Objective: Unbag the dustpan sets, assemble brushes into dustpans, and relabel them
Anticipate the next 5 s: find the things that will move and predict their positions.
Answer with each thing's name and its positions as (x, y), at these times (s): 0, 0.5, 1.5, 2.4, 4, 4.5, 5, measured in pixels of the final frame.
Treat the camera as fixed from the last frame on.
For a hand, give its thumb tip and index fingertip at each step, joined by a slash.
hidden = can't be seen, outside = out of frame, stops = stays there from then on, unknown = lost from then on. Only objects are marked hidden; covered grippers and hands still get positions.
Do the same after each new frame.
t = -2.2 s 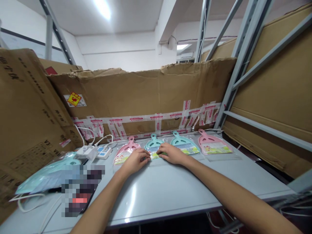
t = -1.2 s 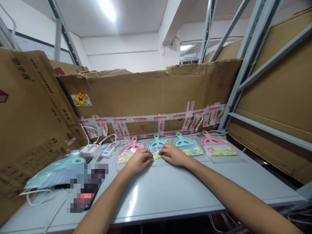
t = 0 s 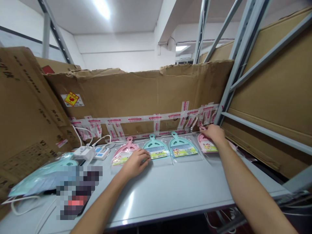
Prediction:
pink dustpan: (208, 144) (175, 147) (151, 147) (146, 144) (153, 165) (148, 156) (144, 148)
pink brush with white bristles: (207, 142) (175, 144) (152, 146) (147, 143) (148, 160) (148, 154) (148, 148)
clear plastic bag: (211, 151) (175, 152) (151, 146) (150, 144) (104, 113) (78, 129) (88, 137)
green and yellow paper label: (210, 149) (174, 155) (142, 150) (138, 155) (142, 165) (143, 167) (144, 169)
left hand: (150, 159)/(153, 161) (169, 165)/(169, 156) (144, 149)/(146, 150) (140, 145)/(144, 142) (148, 151)/(147, 147) unknown
right hand: (201, 130)/(205, 131) (172, 130)/(173, 129) (165, 140)/(160, 136) (159, 138)/(162, 145) (117, 135)/(112, 138) (97, 139)/(95, 141) (111, 145)/(101, 147)

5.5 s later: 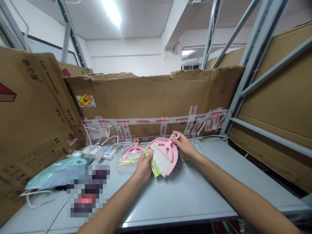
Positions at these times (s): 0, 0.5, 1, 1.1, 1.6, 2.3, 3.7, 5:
pink dustpan: (164, 155) (187, 161) (188, 161) (187, 161) (190, 163) (194, 168) (198, 155) (198, 155)
pink brush with white bristles: (164, 153) (186, 158) (187, 159) (186, 159) (187, 159) (202, 149) (227, 155) (227, 155)
teal dustpan: (193, 149) (193, 149) (193, 149) (193, 149) (193, 149) (193, 149) (228, 128) (173, 146)
teal brush with blue bristles: (189, 148) (189, 148) (189, 148) (189, 148) (189, 148) (189, 148) (224, 127) (172, 146)
clear plastic bag: hidden hidden hidden hidden hidden hidden (216, 133) (167, 147)
green and yellow paper label: (153, 163) (165, 188) (167, 194) stops
green and yellow paper label: hidden hidden hidden hidden hidden hidden (216, 138) (156, 155)
left hand: (155, 150)/(152, 149) (176, 193)/(172, 184) (177, 183)/(179, 178) (176, 182)/(179, 178) (179, 181)/(181, 177) (179, 184)/(180, 183) (185, 168)/(187, 170) (160, 155)/(164, 149)
right hand: (171, 137)/(172, 131) (178, 139)/(174, 139) (178, 140)/(176, 140) (179, 141)/(176, 141) (180, 142)/(177, 141) (200, 131)/(196, 131) (221, 122)/(219, 121) (182, 140)/(176, 135)

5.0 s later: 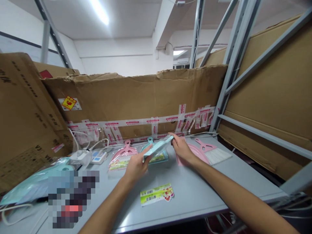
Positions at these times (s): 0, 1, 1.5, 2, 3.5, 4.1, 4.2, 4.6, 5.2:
teal dustpan: (158, 148) (148, 142) (149, 144) (144, 144) (190, 155) (189, 158) stops
teal brush with blue bristles: (158, 147) (147, 144) (154, 141) (151, 142) (190, 155) (210, 147) (217, 149) (214, 152) (217, 151)
clear plastic bag: (158, 148) (156, 125) (87, 123) (85, 140) stops
clear plastic bag: (157, 158) (157, 158) (157, 158) (157, 158) (157, 158) (157, 158) (157, 158) (157, 158) (150, 159)
green and yellow paper label: (148, 157) (141, 155) (147, 166) (148, 164) (162, 189) (156, 189) stops
green and yellow paper label: (158, 158) (158, 158) (158, 158) (158, 158) (158, 158) (158, 158) (158, 158) (158, 158) (150, 160)
left hand: (149, 156)/(154, 150) (143, 147)/(146, 145) (145, 149)/(147, 147) (144, 148)/(142, 146) (169, 201)/(169, 182) (166, 177)/(166, 171) (161, 169)/(162, 167) (140, 150)/(140, 148) (138, 150)/(138, 151)
right hand: (172, 140)/(166, 135) (153, 110)/(154, 114) (91, 137)/(79, 141) (111, 137)/(105, 128) (190, 147)/(188, 144) (207, 139)/(204, 138) (213, 142)/(211, 141) (207, 138)/(205, 137) (155, 147)/(153, 143)

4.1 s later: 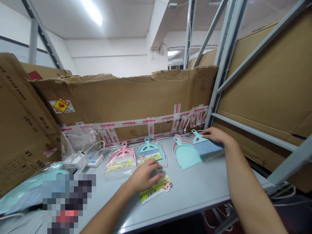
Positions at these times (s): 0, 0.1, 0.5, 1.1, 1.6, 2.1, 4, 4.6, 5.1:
teal brush with blue bristles: (205, 144) (211, 146) (209, 149) stops
teal dustpan: (150, 151) (150, 151) (150, 151) (146, 154) (149, 140) (133, 141) (135, 151) (129, 150) (125, 149)
teal brush with blue bristles: (149, 150) (149, 150) (149, 150) (146, 152) (150, 139) (136, 140) (135, 150) (131, 149) (128, 148)
clear plastic bag: (151, 155) (151, 155) (151, 155) (148, 159) (153, 142) (141, 142) (127, 101) (73, 142) (83, 141)
green and yellow paper label: (150, 157) (150, 157) (150, 157) (148, 159) (151, 149) (132, 148) (131, 151) (129, 151) (127, 150)
left hand: (163, 176)/(163, 171) (158, 168)/(160, 166) (137, 151)/(137, 149) (136, 151)/(136, 152) (140, 146)/(136, 144) (144, 147)/(144, 146) (142, 148)/(140, 144) unknown
right hand: (202, 137)/(199, 136) (208, 140)/(206, 139) (202, 137)/(200, 135) (152, 147)/(150, 143) (158, 127)/(160, 127) (157, 127)/(158, 126) (132, 120)/(122, 120) (83, 146)/(74, 144) (131, 131)/(129, 124)

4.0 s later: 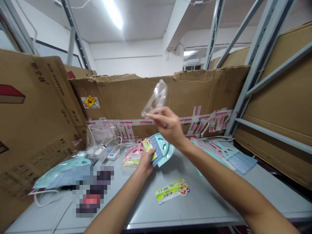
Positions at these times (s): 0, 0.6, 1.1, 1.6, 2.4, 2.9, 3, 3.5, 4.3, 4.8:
teal dustpan: (162, 148) (157, 147) (153, 146) (181, 152) (173, 157) stops
teal brush with blue bristles: (159, 148) (155, 146) (152, 145) (180, 151) (173, 156) (172, 154) (172, 153) (213, 145) (231, 156) (231, 156)
pink dustpan: (134, 156) (134, 156) (134, 156) (134, 156) (134, 156) (134, 156) (134, 156) (134, 156) (141, 155) (160, 144)
pink brush with white bristles: (134, 155) (134, 155) (134, 155) (134, 155) (134, 155) (134, 155) (134, 155) (134, 155) (141, 154) (161, 144)
clear plastic bag: (156, 99) (96, 134) (106, 134) stops
clear plastic bag: (131, 162) (131, 162) (131, 162) (131, 162) (131, 162) (131, 162) (131, 162) (131, 162) (141, 161) (161, 151)
green and yellow paper label: (149, 149) (146, 148) (144, 147) (165, 168) (174, 185) stops
green and yellow paper label: (131, 162) (131, 162) (131, 162) (131, 162) (131, 162) (131, 162) (131, 162) (131, 162) (141, 161) (162, 154)
right hand: (155, 118)/(147, 117) (104, 139)/(96, 136) (149, 129)/(148, 122) (180, 133)/(178, 130) (168, 140)/(165, 140) (162, 139)/(165, 140) (163, 137)/(165, 138) (197, 126)/(200, 130) (172, 141)/(172, 142) (166, 147)/(165, 148)

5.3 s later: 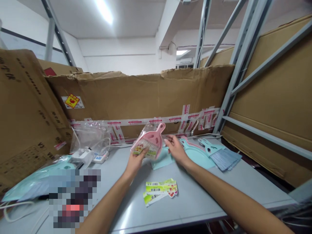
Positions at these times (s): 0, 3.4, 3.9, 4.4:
pink dustpan: (148, 143) hidden (147, 145) (130, 167)
pink brush with white bristles: (149, 142) hidden (147, 145) (130, 165)
clear plastic bag: (147, 142) (90, 138) stops
green and yellow paper label: (145, 151) hidden (138, 162) (145, 192)
right hand: (165, 139)/(165, 138) (125, 136)/(121, 132) (151, 140)/(151, 134) (131, 156)/(130, 154)

